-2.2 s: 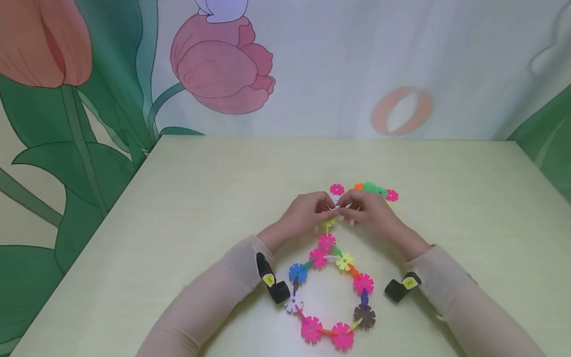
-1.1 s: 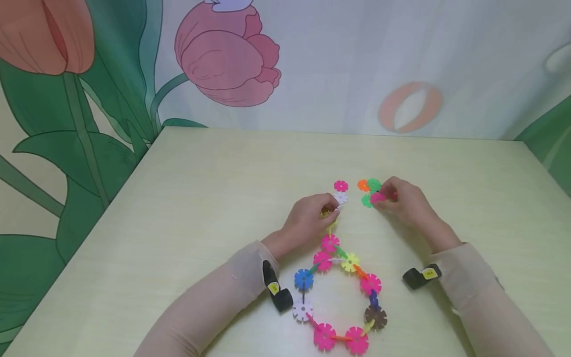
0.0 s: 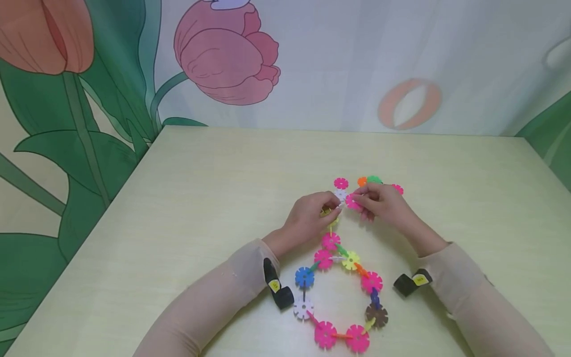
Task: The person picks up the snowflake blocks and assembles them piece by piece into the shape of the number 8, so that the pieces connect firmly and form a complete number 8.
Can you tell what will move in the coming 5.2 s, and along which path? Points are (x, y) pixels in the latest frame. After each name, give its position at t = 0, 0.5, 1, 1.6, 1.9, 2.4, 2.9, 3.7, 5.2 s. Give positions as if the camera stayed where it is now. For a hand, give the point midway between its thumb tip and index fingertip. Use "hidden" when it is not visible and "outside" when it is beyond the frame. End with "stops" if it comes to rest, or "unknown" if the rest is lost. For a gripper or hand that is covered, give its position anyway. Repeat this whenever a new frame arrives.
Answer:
pink snowflake block: (352, 201) (347, 203) (340, 205) (336, 205) (336, 207) (336, 208) (336, 208) (338, 208) (319, 198)
yellow snowflake block: hidden hidden hidden (374, 205) (374, 203) (375, 202) (363, 198) (349, 206) (334, 197)
left hand: (336, 207) (334, 207) (339, 202) (333, 205) (334, 206) (334, 207) (334, 206) (336, 206) (328, 196)
right hand: (348, 199) (342, 201) (339, 198) (362, 194) (367, 203) (368, 202) (359, 200) (348, 208) (361, 198)

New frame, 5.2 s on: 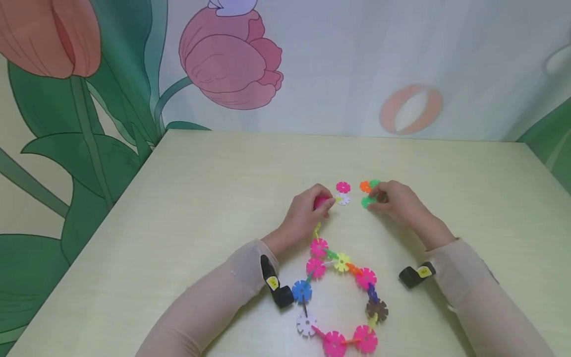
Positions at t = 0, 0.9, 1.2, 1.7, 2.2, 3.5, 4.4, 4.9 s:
yellow snowflake block: (336, 200) (338, 200) (339, 200) (340, 201) (339, 202) (326, 205) stops
green snowflake block: (368, 202) (358, 197) (350, 196) (350, 198) (347, 201) (337, 202) stops
right hand: (363, 202) (356, 195) (349, 194) (348, 196) (345, 200) (346, 195) (337, 196) (341, 197)

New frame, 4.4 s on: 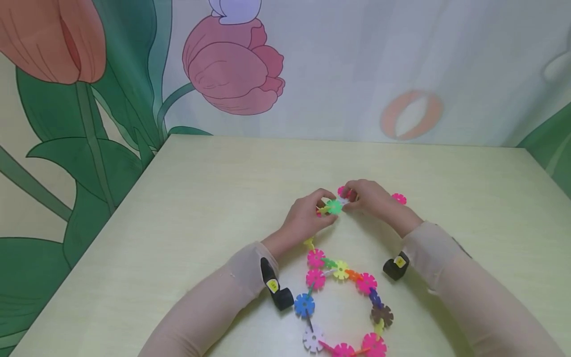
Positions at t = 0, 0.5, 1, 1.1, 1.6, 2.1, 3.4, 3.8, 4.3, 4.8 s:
green snowflake block: (335, 206) (334, 207) (333, 206) (333, 206) (335, 208) (332, 208) (321, 202) stops
right hand: (338, 201) (342, 201) (348, 208) (348, 208) (342, 212) (339, 211) (349, 201) (369, 194) (388, 194) (392, 195)

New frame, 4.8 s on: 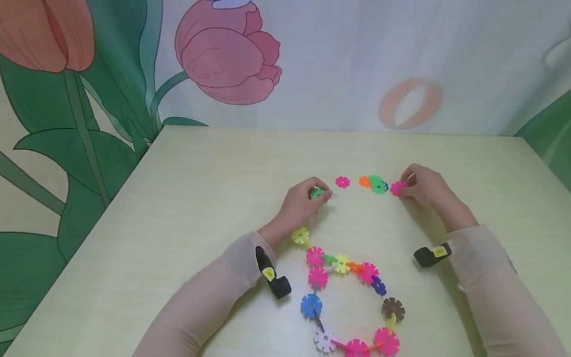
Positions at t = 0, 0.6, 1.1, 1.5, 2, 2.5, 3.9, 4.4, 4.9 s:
multicolored snowflake block assembly: (339, 284) (339, 282) (341, 284) (342, 285) (347, 290) (343, 288) (341, 269) stops
white snowflake block: (333, 194) (333, 194) (336, 196) (337, 198) (338, 199) (332, 201) (316, 189) stops
pink snowflake block: (398, 188) (366, 189) (350, 197) (349, 200) (349, 202) (346, 201) (327, 188) stops
green snowflake block: (380, 186) hidden hidden hidden hidden hidden (378, 187) (352, 189) (341, 194)
right hand: (390, 186) (361, 187) (347, 194) (345, 196) (342, 195) (340, 191) (372, 184) (351, 190) (343, 196)

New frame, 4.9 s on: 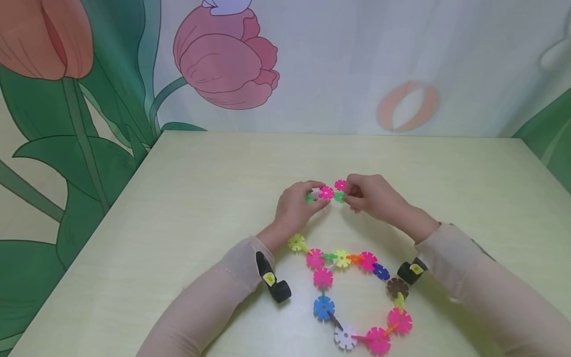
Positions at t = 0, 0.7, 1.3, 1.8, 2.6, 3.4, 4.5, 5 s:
multicolored snowflake block assembly: (343, 275) (346, 273) (351, 273) (356, 268) (356, 268) (358, 270) stops
pink snowflake block: (327, 193) (325, 193) (324, 193) (320, 194) (313, 196) stops
dark blue snowflake block: (384, 188) (384, 188) (384, 188) (384, 188) (384, 188) (377, 191) (355, 192) (345, 200)
right hand: (342, 199) (337, 199) (336, 198) (335, 199) (357, 181) (372, 189) (353, 191) (343, 198)

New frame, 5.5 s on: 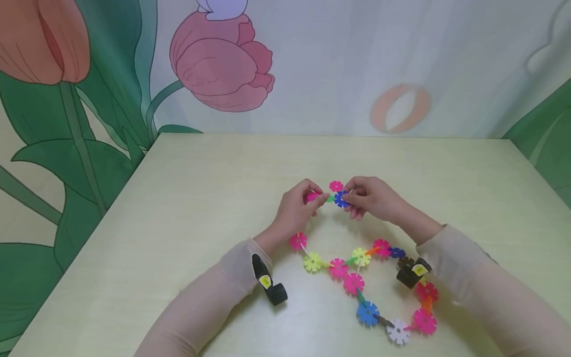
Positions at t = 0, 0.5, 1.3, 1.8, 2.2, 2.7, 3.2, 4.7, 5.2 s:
pink snowflake block: (298, 241) (300, 241) (302, 244) (300, 248) (299, 248) (300, 249) (300, 250) (300, 251) (305, 256)
green snowflake block: (330, 199) (331, 197) (323, 199) (318, 201) (317, 202) stops
dark blue snowflake block: (342, 199) (342, 196) (333, 198) (330, 200) (328, 200) (328, 201) (328, 200) (326, 199) (322, 198)
green snowflake block: hidden hidden hidden hidden hidden (360, 184) (366, 185) (337, 201) (333, 201)
right hand: (338, 197) (339, 194) (330, 195) (332, 194) (343, 184) (354, 184) (358, 186) (337, 207) (334, 204)

